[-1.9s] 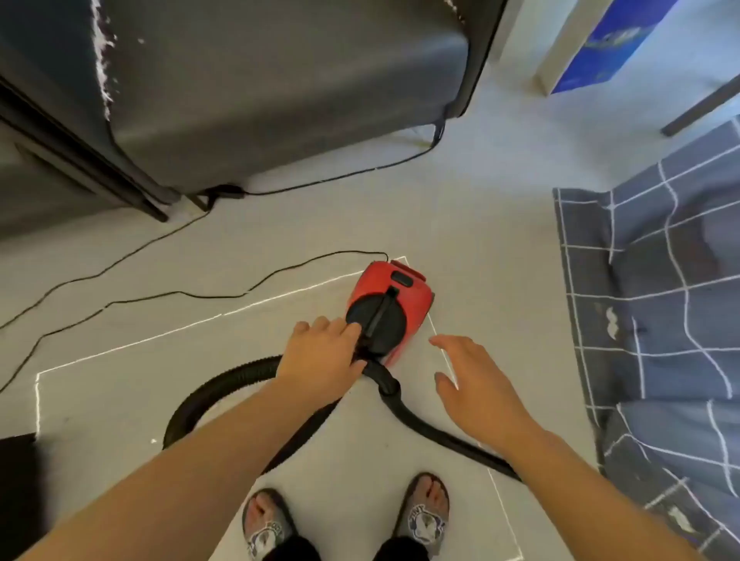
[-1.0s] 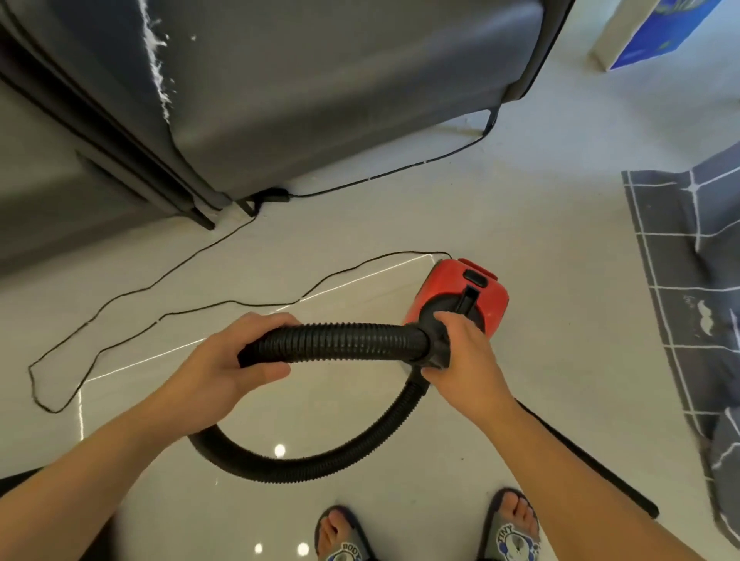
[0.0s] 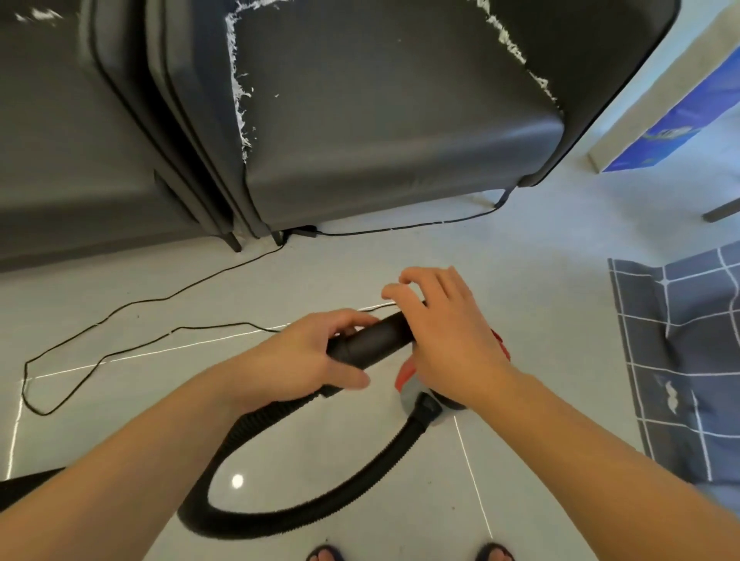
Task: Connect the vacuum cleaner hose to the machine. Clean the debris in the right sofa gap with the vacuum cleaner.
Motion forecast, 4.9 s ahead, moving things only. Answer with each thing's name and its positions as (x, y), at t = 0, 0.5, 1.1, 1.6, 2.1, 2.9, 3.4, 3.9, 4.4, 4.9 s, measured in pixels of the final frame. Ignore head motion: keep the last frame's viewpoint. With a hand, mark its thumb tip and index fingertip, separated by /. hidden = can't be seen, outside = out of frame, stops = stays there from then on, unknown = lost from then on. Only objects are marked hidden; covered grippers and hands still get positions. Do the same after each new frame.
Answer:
red canister vacuum cleaner: (425, 382) (467, 348) (539, 342) (578, 347) (562, 363) stops
black vacuum hose with crevice nozzle: (368, 344) (381, 415) (469, 365) (514, 354) (520, 355) outside hidden hidden hidden hidden
left hand: (372, 381)/(388, 329) (393, 418)/(395, 398) (489, 369)/(478, 358) (531, 357)/(521, 347) (536, 359)/(526, 349) (738, 448)/(704, 399) unknown
right hand: (419, 348)/(385, 296) (456, 384)/(448, 366) (522, 349)/(529, 348) (577, 343)/(574, 343) (613, 335)/(607, 342) outside unknown

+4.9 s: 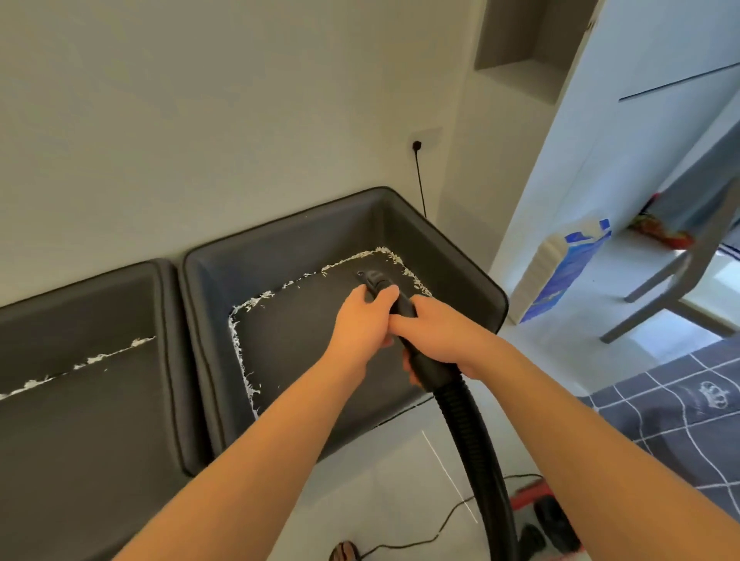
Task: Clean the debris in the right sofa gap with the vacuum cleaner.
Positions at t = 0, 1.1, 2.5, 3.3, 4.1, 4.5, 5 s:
black vacuum hose with crevice nozzle: (423, 353) (418, 309) (441, 303) (436, 290) (438, 285) stops
left hand: (392, 288)/(393, 294) (412, 290)/(395, 287) (446, 290)/(441, 290) (446, 275)/(441, 273) (444, 263)/(435, 256) stops
right hand: (383, 323)/(396, 327) (407, 305)/(415, 307) (429, 296)/(435, 304) (428, 281)/(440, 285) (430, 285)/(441, 281) stops

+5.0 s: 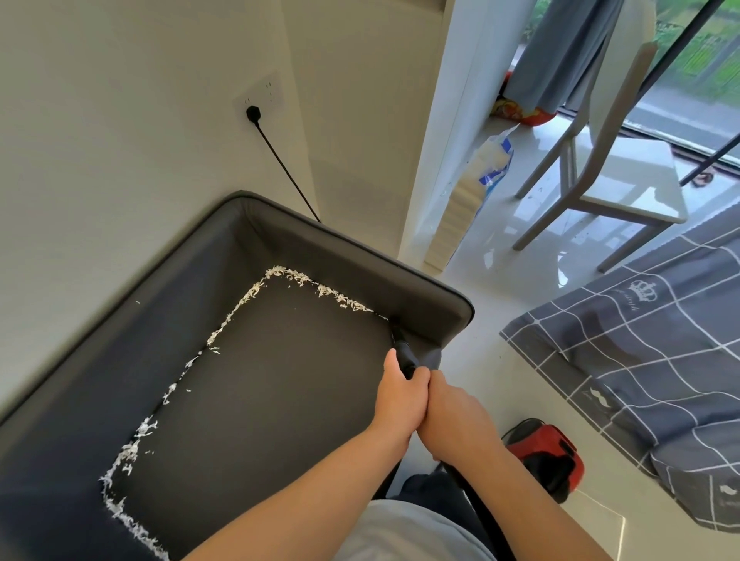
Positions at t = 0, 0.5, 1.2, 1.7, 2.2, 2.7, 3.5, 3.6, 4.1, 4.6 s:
black vacuum hose with crevice nozzle: (424, 396) (454, 396) (519, 356) (533, 359) (534, 365) (514, 347) (453, 331) (446, 334) (412, 336) (393, 324)
left hand: (420, 365)/(390, 341) (440, 373)/(407, 363) (509, 334)/(467, 335) (519, 346)/(496, 343) (535, 347)/(504, 345) (509, 325)/(467, 327) (447, 310)/(412, 311) (442, 313)/(408, 316) (402, 316)/(372, 313) (388, 299)/(358, 300)
right hand: (418, 402)/(422, 377) (435, 408)/(438, 387) (515, 362)/(509, 347) (534, 362)/(519, 342) (538, 375)/(530, 360) (518, 356)/(503, 332) (460, 342)/(446, 317) (454, 347)/(438, 319) (419, 347)/(409, 321) (401, 336)/(394, 313)

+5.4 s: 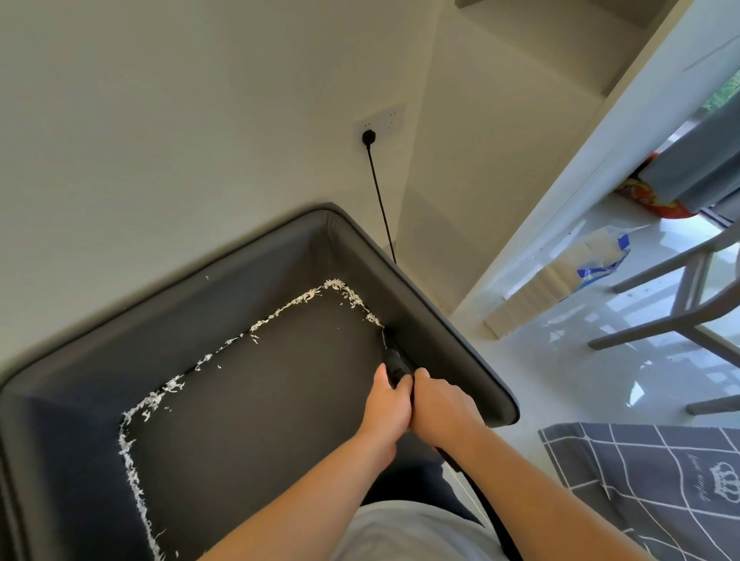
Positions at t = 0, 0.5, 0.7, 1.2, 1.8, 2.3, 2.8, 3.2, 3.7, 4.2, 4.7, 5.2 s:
black vacuum hose with crevice nozzle: (410, 397) (435, 382) (429, 381) (429, 391) (419, 380) (414, 380) (400, 379) (435, 381) (361, 396) (390, 369) (434, 350) (380, 377)
left hand: (407, 371)/(382, 355) (429, 361)/(399, 343) (423, 358)/(394, 341) (419, 369)/(388, 351) (416, 361)/(388, 345) (405, 358)/(376, 339) (398, 362)/(381, 349) (435, 346)/(403, 336) (366, 372)/(372, 375) (391, 344)/(379, 341) (428, 322)/(415, 312) (379, 354)/(377, 360)
right hand: (410, 407)/(415, 383) (432, 408)/(432, 372) (423, 397)/(426, 368) (421, 410)/(421, 375) (413, 394)/(416, 372) (405, 393)/(408, 363) (392, 387)/(397, 374) (415, 378)/(411, 371) (370, 399)/(368, 374) (390, 377)/(395, 354) (417, 341)/(418, 344) (384, 382)/(385, 357)

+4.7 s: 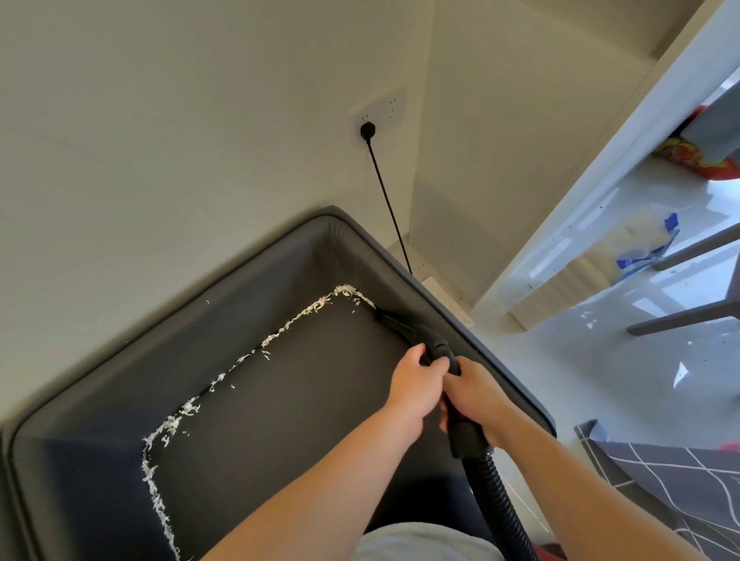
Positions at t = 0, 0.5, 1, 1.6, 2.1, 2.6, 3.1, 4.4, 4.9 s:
black vacuum hose with crevice nozzle: (454, 387) (394, 420) (399, 402) (416, 368) (421, 417) (403, 384) (428, 371) (392, 354) (383, 356)
left hand: (445, 357)/(430, 339) (391, 393)/(390, 397) (394, 372)/(391, 378) (412, 342)/(408, 344) (427, 388)/(414, 398) (400, 357)/(400, 362) (422, 346)/(418, 347) (388, 328)/(384, 326) (371, 332)/(366, 330)
right hand: (434, 379)/(435, 381) (398, 428)/(399, 395) (398, 412)/(400, 380) (406, 377)/(411, 365) (425, 424)/(419, 401) (404, 391)/(407, 366) (422, 381)/(424, 358) (394, 367)/(392, 331) (381, 373)/(378, 338)

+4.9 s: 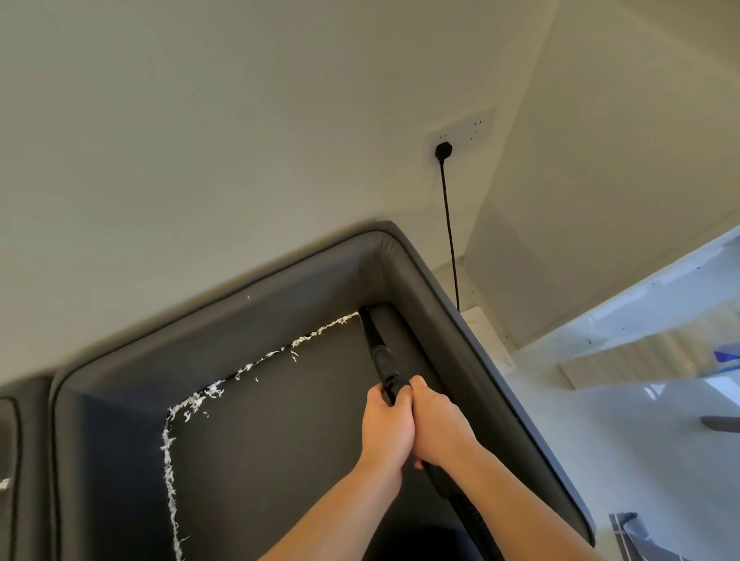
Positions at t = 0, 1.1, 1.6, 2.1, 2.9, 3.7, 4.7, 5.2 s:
black vacuum hose with crevice nozzle: (410, 412) (412, 335) (410, 352) (397, 354) (400, 370) (372, 391) (316, 399) (307, 429)
left hand: (402, 384)/(397, 379) (389, 296)/(385, 308) (393, 314)/(380, 319) (371, 320)/(344, 309) (386, 336)/(354, 320) (359, 360)/(329, 343) (303, 368)/(281, 352) (280, 403)/(248, 389)
right hand: (404, 429)/(408, 386) (389, 331)/(388, 340) (383, 342)/(384, 341) (370, 351)/(372, 345) (376, 351)/(374, 358) (353, 377)/(351, 376) (301, 382)/(300, 384) (283, 417)/(287, 398)

